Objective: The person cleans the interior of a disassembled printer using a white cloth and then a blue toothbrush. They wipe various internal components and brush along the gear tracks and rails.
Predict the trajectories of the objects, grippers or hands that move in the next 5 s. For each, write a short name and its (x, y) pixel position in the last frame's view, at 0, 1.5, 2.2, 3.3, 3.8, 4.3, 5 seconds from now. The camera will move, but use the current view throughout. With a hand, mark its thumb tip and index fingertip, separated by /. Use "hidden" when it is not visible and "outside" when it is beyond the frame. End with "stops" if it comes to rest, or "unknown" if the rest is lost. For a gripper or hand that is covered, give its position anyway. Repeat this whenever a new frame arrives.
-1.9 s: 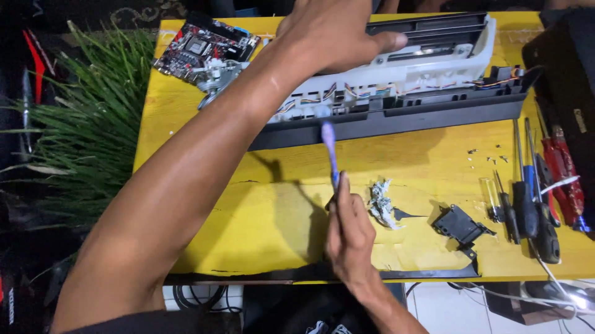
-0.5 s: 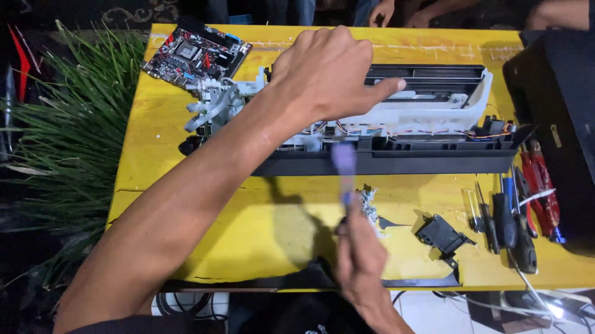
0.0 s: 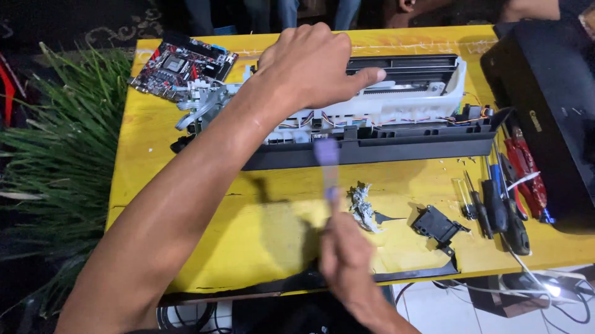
blue toothbrush: (331, 184) (228, 194) (347, 242) (371, 119) (446, 110) (469, 88) (513, 90)
disassembled printer mechanism: (344, 113) (342, 101) (343, 121) (334, 120) (339, 116) stops
left hand: (382, 71)/(329, 74) (383, 59)/(335, 66) (380, 81)/(327, 80) (382, 79)/(336, 78) (379, 75)/(316, 83) (377, 71)/(311, 80) (377, 70)/(311, 81)
right hand: (337, 226)/(342, 196) (252, 231)/(246, 197) (367, 263)/(364, 241) (446, 105)/(393, 93) (514, 87)/(482, 86) (523, 59)/(496, 65) (571, 71)/(553, 64)

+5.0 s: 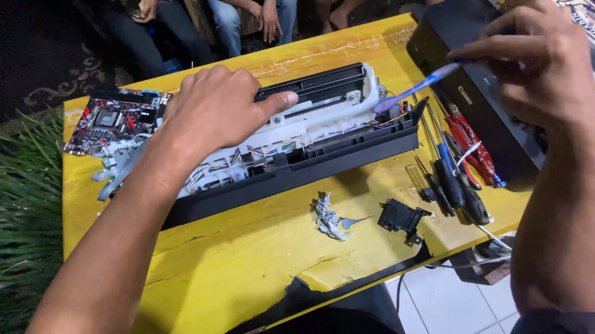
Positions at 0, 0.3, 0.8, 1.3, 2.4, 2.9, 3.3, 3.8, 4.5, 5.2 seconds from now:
blue toothbrush: (428, 82) (400, 92) (393, 91) (401, 85) (310, 51) (324, 80) (315, 79) (289, 87) (292, 72) (267, 90)
left hand: (295, 93)/(236, 117) (295, 93)/(234, 117) (296, 94)/(238, 115) (297, 94)/(240, 117) (282, 76)/(245, 107) (199, 104)/(174, 107) (216, 128)/(185, 133) (219, 128)/(182, 134) (214, 131)/(193, 64) (213, 134)/(187, 57)
right hand: (470, 56)/(453, 53) (444, 72)/(422, 63) (426, 63)/(414, 65) (458, 62)/(425, 63) (317, 95)/(329, 57) (323, 94)/(334, 77) (325, 99)/(326, 69) (316, 72)/(316, 69) (341, 66)/(318, 63) (299, 74)/(289, 75)

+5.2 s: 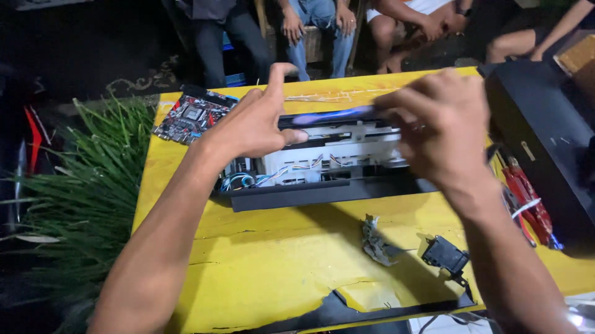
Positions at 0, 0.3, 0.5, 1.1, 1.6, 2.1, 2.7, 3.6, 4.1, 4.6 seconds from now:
blue toothbrush: (358, 112) (536, 113) (439, 110) (432, 122) (461, 132) (461, 136) (398, 137) (369, 147) (338, 149) (513, 151)
disassembled printer mechanism: (339, 160) (352, 156) (348, 160) (349, 158) (349, 160) (348, 159) (350, 160) (354, 179) (357, 183) (360, 181)
left hand: (304, 139)/(299, 75) (308, 139)/(303, 76) (308, 140)/(302, 78) (308, 141)/(302, 82) (308, 139)/(303, 84) (308, 137)/(303, 86) (308, 139)/(301, 102) (312, 161)/(290, 154) (310, 169)/(308, 116) (311, 166)/(310, 106)
right hand: (390, 104)/(381, 103) (577, 130)/(561, 116) (470, 108)/(472, 107) (477, 121)/(466, 120) (517, 136)/(499, 131) (500, 143)/(497, 140) (425, 142)/(422, 137) (412, 144)/(401, 138) (378, 144)/(361, 138) (546, 166)/(538, 154)

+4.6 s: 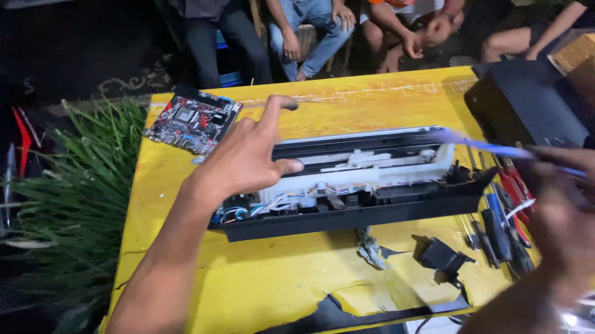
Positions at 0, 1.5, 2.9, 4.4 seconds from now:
blue toothbrush: (502, 150) (475, 199) (487, 254) (480, 255)
disassembled printer mechanism: (349, 184) (333, 175) (339, 202) (314, 179)
left hand: (299, 169)/(297, 108) (285, 156)/(273, 132) (299, 228)/(286, 226) (265, 197)/(272, 193)
right hand: (535, 164)/(527, 153) (514, 200)/(506, 195) (447, 249)/(446, 243) (506, 275)/(512, 264)

